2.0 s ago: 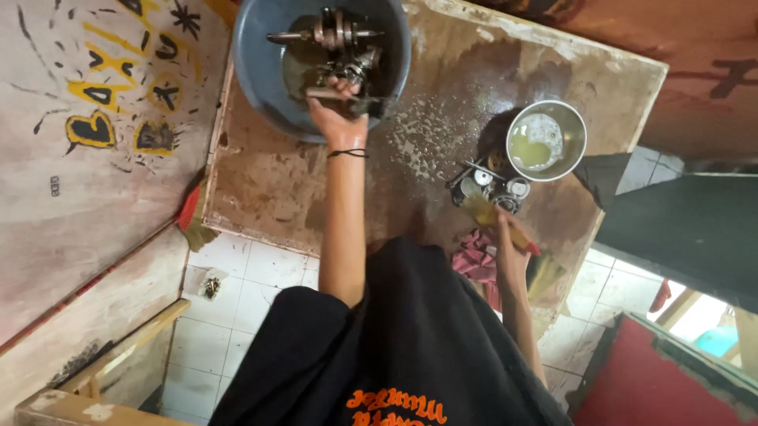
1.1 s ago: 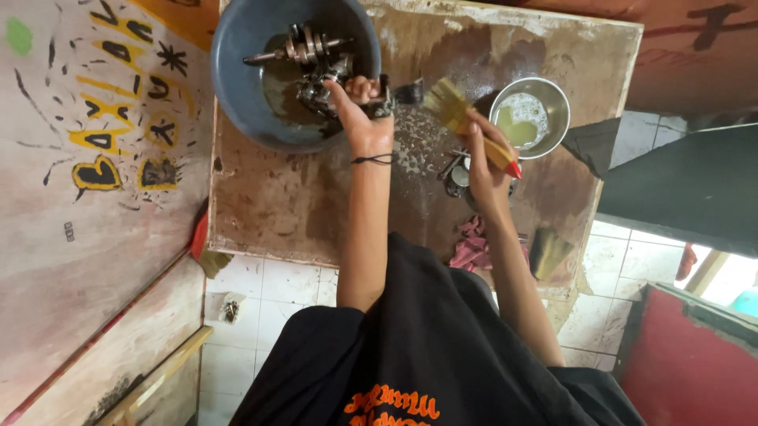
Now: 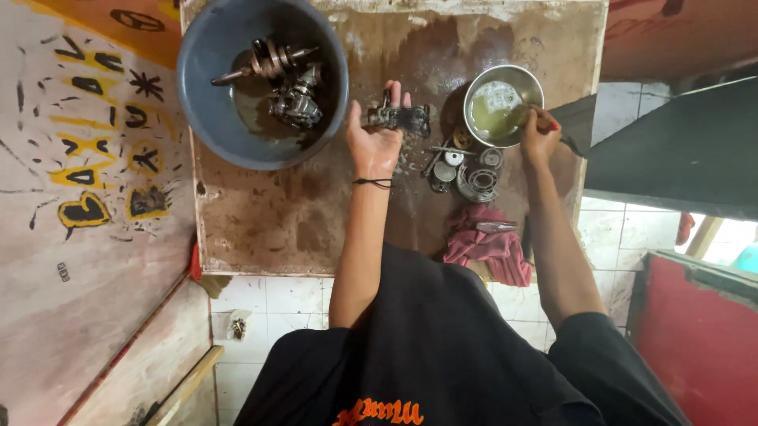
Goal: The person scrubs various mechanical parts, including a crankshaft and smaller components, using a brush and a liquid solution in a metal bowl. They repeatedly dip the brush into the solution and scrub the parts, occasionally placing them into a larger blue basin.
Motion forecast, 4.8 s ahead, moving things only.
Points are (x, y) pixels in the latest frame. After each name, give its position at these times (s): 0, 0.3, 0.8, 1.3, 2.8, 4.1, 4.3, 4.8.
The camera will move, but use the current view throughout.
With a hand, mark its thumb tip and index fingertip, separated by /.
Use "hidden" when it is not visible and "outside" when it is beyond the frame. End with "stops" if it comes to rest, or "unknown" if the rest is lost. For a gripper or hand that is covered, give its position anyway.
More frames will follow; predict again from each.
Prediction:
yellow paintbrush with red tip: (528, 116) (526, 124) (510, 133) (495, 137) (492, 147) (495, 157) (523, 134) (506, 157)
black metal part with shaft: (397, 118) (413, 123) (439, 115) (440, 98) (423, 95) (430, 96) (437, 103) (441, 99)
left hand: (351, 102)/(380, 88) (372, 92)/(399, 90) (410, 92)/(446, 83) (417, 87)/(447, 68) (387, 80)/(431, 54) (431, 77)/(458, 68) (432, 83)/(450, 79) (446, 90)/(471, 65)
right hand: (531, 109)/(530, 105) (526, 114)/(523, 113) (519, 130)/(511, 115) (491, 134)/(491, 115) (497, 149)/(491, 133) (506, 152)/(497, 139) (526, 137)/(517, 124) (520, 156)/(510, 144)

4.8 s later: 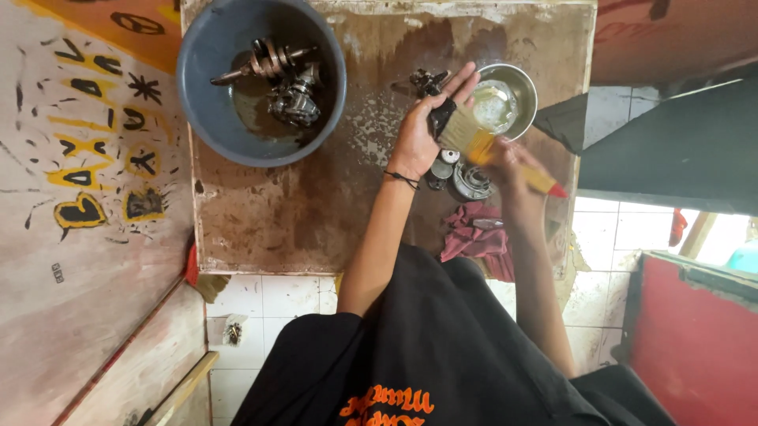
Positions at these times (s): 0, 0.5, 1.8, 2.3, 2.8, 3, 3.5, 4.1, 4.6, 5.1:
yellow paintbrush with red tip: (500, 156) (498, 158) (500, 150) (492, 147) (496, 150) (473, 127) (491, 128) (486, 153) (485, 156) (490, 151)
black metal part with shaft: (435, 101) (449, 94) (431, 91) (429, 92) (420, 95) (405, 87) (405, 92) (408, 100) (411, 100) (420, 98)
left hand: (439, 92)/(463, 68) (441, 81)/(475, 77) (399, 74)/(439, 46) (394, 77)/(435, 50) (387, 79)/(424, 52) (385, 82)/(422, 56) (376, 79)/(416, 54) (385, 84)/(416, 63) (392, 84)/(416, 59) (414, 88)/(430, 62)
right hand: (513, 155)/(503, 144) (505, 150)/(495, 138) (505, 142)/(497, 130) (494, 141)/(485, 129) (497, 138)/(489, 127) (484, 127)/(474, 113) (504, 129)/(492, 117) (485, 145)/(477, 136) (484, 146)/(475, 137) (490, 141)/(480, 131)

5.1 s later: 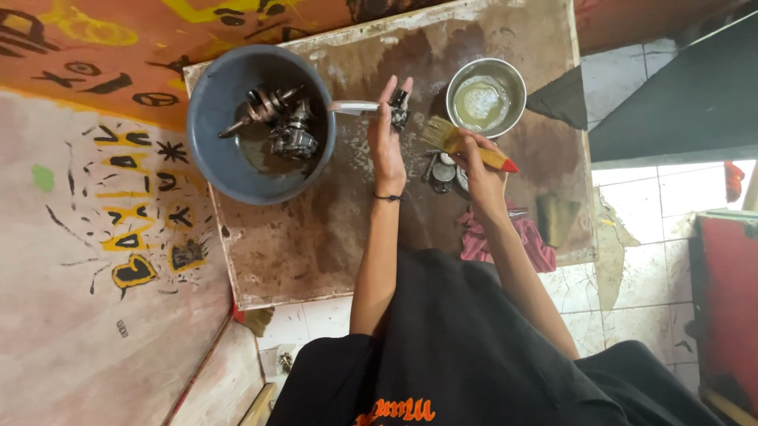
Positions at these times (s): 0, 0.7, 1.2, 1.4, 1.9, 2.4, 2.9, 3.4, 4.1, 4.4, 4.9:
yellow paintbrush with red tip: (473, 146) (455, 125) (457, 127) (473, 146) (473, 139) (456, 134) (464, 144) (460, 143) (462, 145) (473, 144) (471, 146)
black metal part with shaft: (391, 111) (373, 110) (381, 115) (399, 119) (401, 115) (377, 114) (383, 116) (379, 119) (384, 117) (382, 119) (389, 117)
left hand: (381, 104)/(394, 76) (386, 105)/(400, 83) (386, 109)/(400, 92) (397, 111)/(412, 93) (404, 110)/(418, 91) (350, 106)/(382, 73) (346, 106)/(377, 73) (345, 111)/(376, 78) (349, 107)/(381, 75) (348, 108)/(380, 74) (353, 107)/(385, 79)
right hand: (469, 136)/(459, 128) (465, 124)/(452, 113) (462, 125)/(449, 114) (472, 137)/(462, 130) (479, 133)/(467, 125) (460, 136)/(449, 128) (462, 140)/(453, 132) (458, 141)/(450, 133) (464, 143)/(456, 135) (473, 134)/(464, 128) (471, 138)/(463, 131)

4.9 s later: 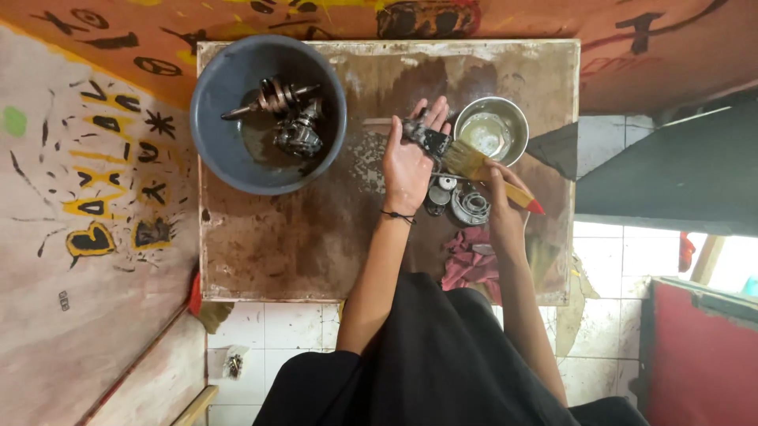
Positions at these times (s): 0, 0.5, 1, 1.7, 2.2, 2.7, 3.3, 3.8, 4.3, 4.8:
yellow paintbrush with red tip: (491, 178) (492, 181) (490, 185) (497, 195) (514, 192) (530, 193) (529, 189) stops
black metal part with shaft: (420, 135) (416, 139) (415, 138) (422, 142) (439, 141) (460, 130) (466, 133) (463, 138) (472, 136) (468, 141)
left hand: (389, 117)/(424, 98) (398, 117)/(421, 100) (396, 119)/(423, 104) (397, 121)/(422, 109) (420, 123)/(445, 111) (441, 108)/(472, 94) (458, 116)/(483, 109) (447, 118)/(478, 103) (455, 115)/(484, 99) (453, 117)/(483, 103)
right hand: (494, 171)/(486, 162) (507, 182)/(496, 171) (504, 185)/(493, 174) (505, 188)/(493, 178) (524, 193)/(512, 182) (537, 189)/(526, 178) (540, 191)/(528, 180) (530, 184)/(519, 176) (539, 184)/(528, 175) (533, 184)/(523, 175)

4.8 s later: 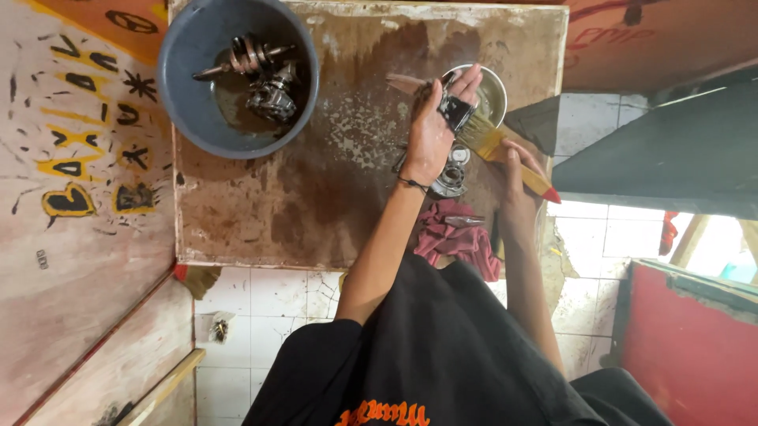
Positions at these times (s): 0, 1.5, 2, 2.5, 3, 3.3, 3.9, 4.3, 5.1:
yellow paintbrush with red tip: (508, 155) (511, 171) (510, 170) (505, 165) (505, 163) (500, 157) (498, 160) (503, 160) (534, 128)
black metal part with shaft: (449, 106) (450, 121) (450, 121) (448, 115) (446, 122) (441, 119) (438, 113) (442, 108) (468, 113)
left hand: (434, 79)/(467, 67) (432, 97)/(462, 83) (439, 101)/(468, 87) (432, 93)/(459, 79) (430, 99)/(457, 89) (421, 99)/(453, 88) (422, 96)/(453, 86) (428, 90)/(464, 82) (461, 101)/(469, 102)
right hand: (513, 154)/(505, 145) (513, 161)/(503, 154) (518, 164)/(508, 156) (512, 157)/(502, 148) (510, 157)/(501, 150) (512, 156)/(500, 149) (506, 158)/(496, 150) (503, 156)/(494, 148) (513, 131)/(507, 116)

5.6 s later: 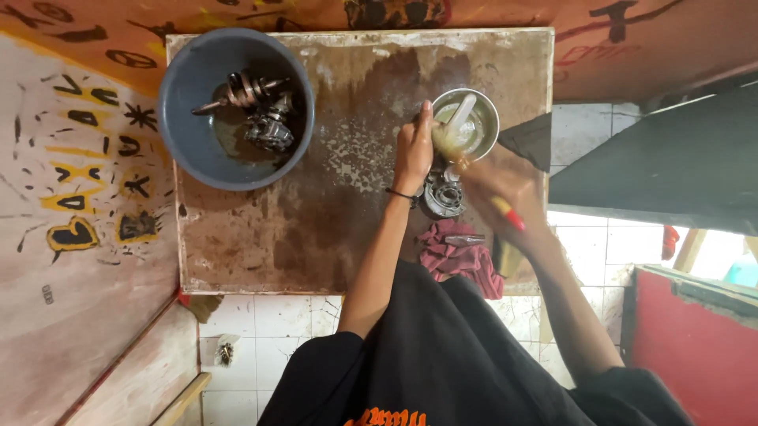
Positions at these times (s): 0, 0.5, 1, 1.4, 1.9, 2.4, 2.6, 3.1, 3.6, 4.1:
yellow paintbrush with red tip: (481, 183) (470, 177) (488, 168) (523, 162) (511, 188) (524, 206) (521, 202) (518, 204) (480, 199) (473, 190)
black metal part with shaft: (452, 125) (447, 134) (437, 142) (375, 151) (310, 126) (312, 101) (328, 110) (373, 134) (423, 162) (428, 152)
large blue plastic basin: (236, 109) (236, 109) (236, 109) (236, 109) (236, 109) (243, 109) (256, 111) (325, 113) stops
left hand: (425, 105)/(440, 129) (420, 112)/(434, 125) (428, 121)/(442, 146) (396, 153)/(386, 153) (318, 132)/(307, 117) (322, 114)/(315, 111) (335, 119)/(329, 115) (402, 129)/(398, 126) (404, 128)/(424, 133) (400, 131)/(424, 135)
right hand: (471, 178)/(465, 165) (465, 179)/(458, 165) (479, 166)/(473, 156) (517, 160)/(510, 152) (508, 184)/(500, 177) (520, 200)/(514, 193) (518, 198)/(513, 191) (517, 199)/(510, 192) (485, 195)/(475, 189) (472, 188)/(467, 177)

